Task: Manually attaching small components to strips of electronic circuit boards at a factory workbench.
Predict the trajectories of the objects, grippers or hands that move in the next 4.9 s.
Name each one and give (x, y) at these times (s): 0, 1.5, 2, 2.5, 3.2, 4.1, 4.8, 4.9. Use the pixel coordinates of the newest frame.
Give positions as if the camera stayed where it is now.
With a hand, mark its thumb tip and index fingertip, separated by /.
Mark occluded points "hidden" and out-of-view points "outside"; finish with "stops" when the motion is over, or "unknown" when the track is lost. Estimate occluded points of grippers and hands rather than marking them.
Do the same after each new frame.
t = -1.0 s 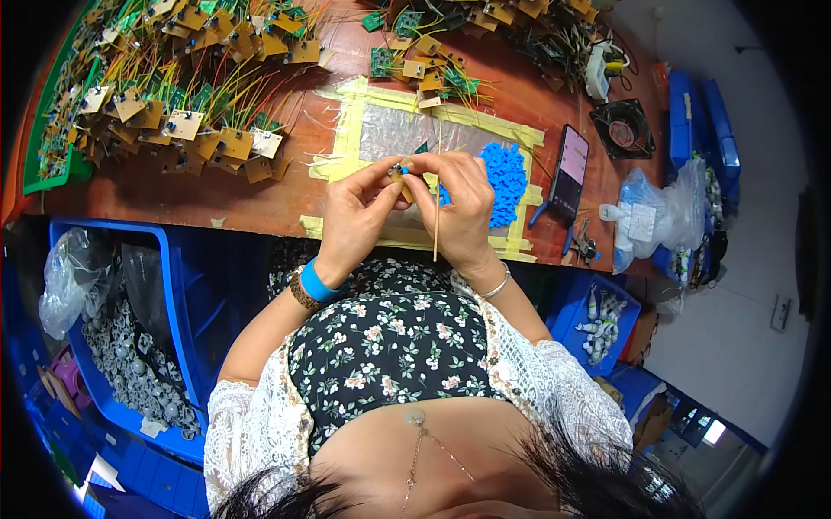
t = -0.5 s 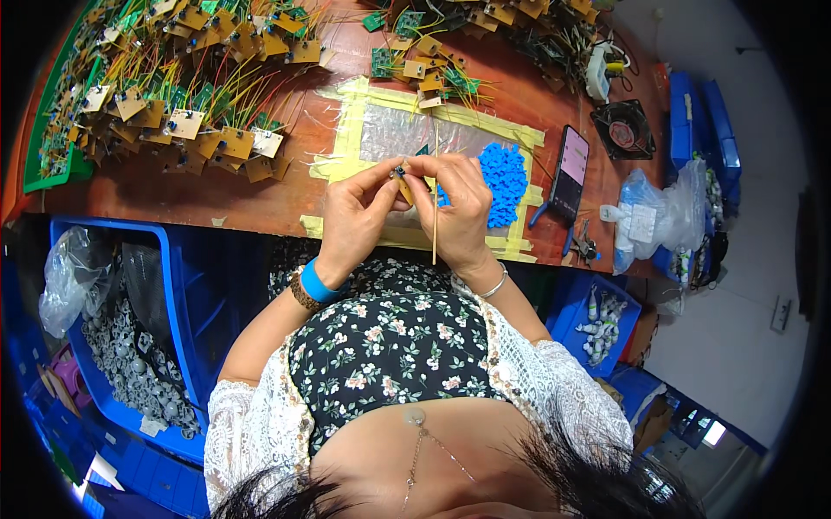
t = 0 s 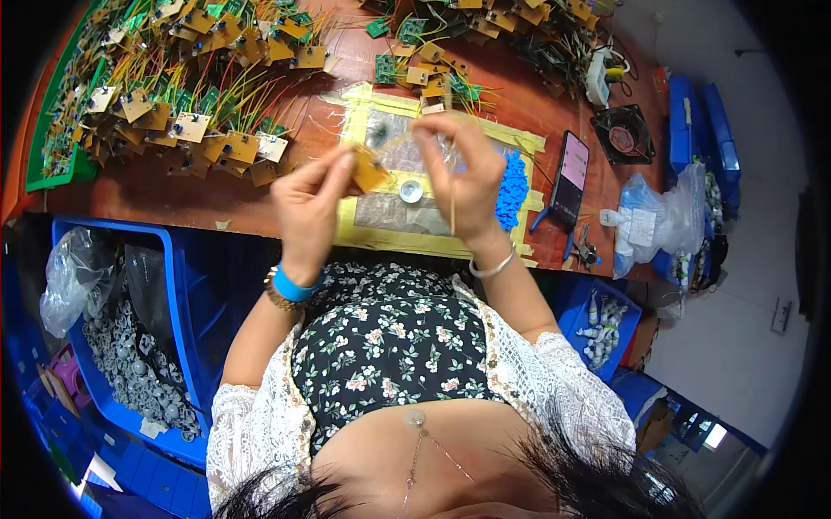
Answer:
thin wooden stick: (451, 175) (495, 146) (479, 239) (493, 236) (452, 227) (469, 205) (439, 225) (440, 225)
brown circuit board with wired green board: hidden (371, 132) (375, 167) (387, 175) (401, 178) (395, 176) (405, 190) (405, 190)
left hand: (346, 156)/(354, 142) (373, 121)/(375, 95) (372, 152)/(370, 143) (388, 186)/(383, 156) (402, 192)/(397, 158) (395, 188)/(392, 157) (407, 191)/(409, 164) (407, 190)/(409, 164)
right hand: (420, 137)/(422, 124) (475, 129)/(479, 114) (467, 204)/(438, 208) (474, 195)/(434, 206) (423, 199)/(415, 199) (457, 174)/(461, 169) (420, 181)/(423, 174) (421, 180)/(424, 173)

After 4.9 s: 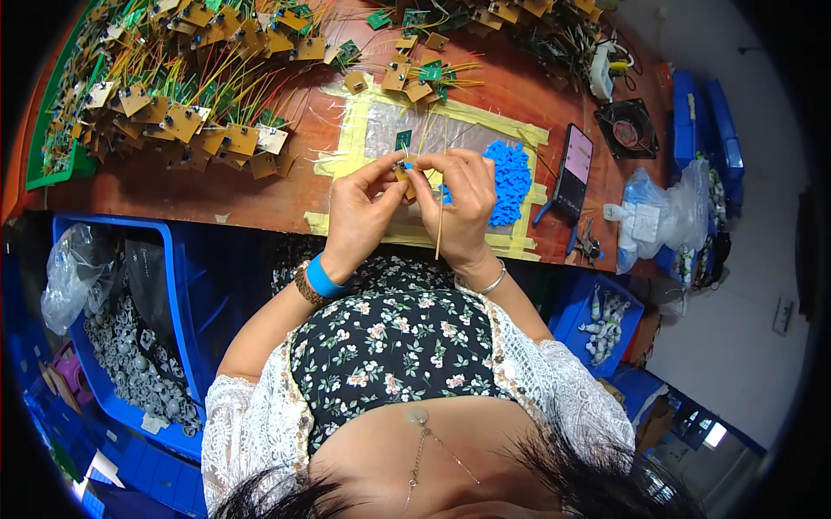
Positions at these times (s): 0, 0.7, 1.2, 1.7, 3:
thin wooden stick: (440, 217) (431, 218) (429, 217) (461, 137) hidden
brown circuit board with wired green board: (405, 182) (407, 186) (404, 187) (234, 126) hidden
brown circuit board with wired green board: (355, 82) (355, 82) (355, 82) (355, 82) (347, 138)
left hand: (407, 182)/(409, 156) (402, 176)/(409, 156) (398, 174)/(406, 159) (218, 113)/(222, 94) (352, 135)/(344, 106)
right hand: (421, 172)/(424, 164) (419, 178)/(421, 170) (417, 179)/(419, 169) (437, 122)/(439, 105) (430, 198)/(429, 178)

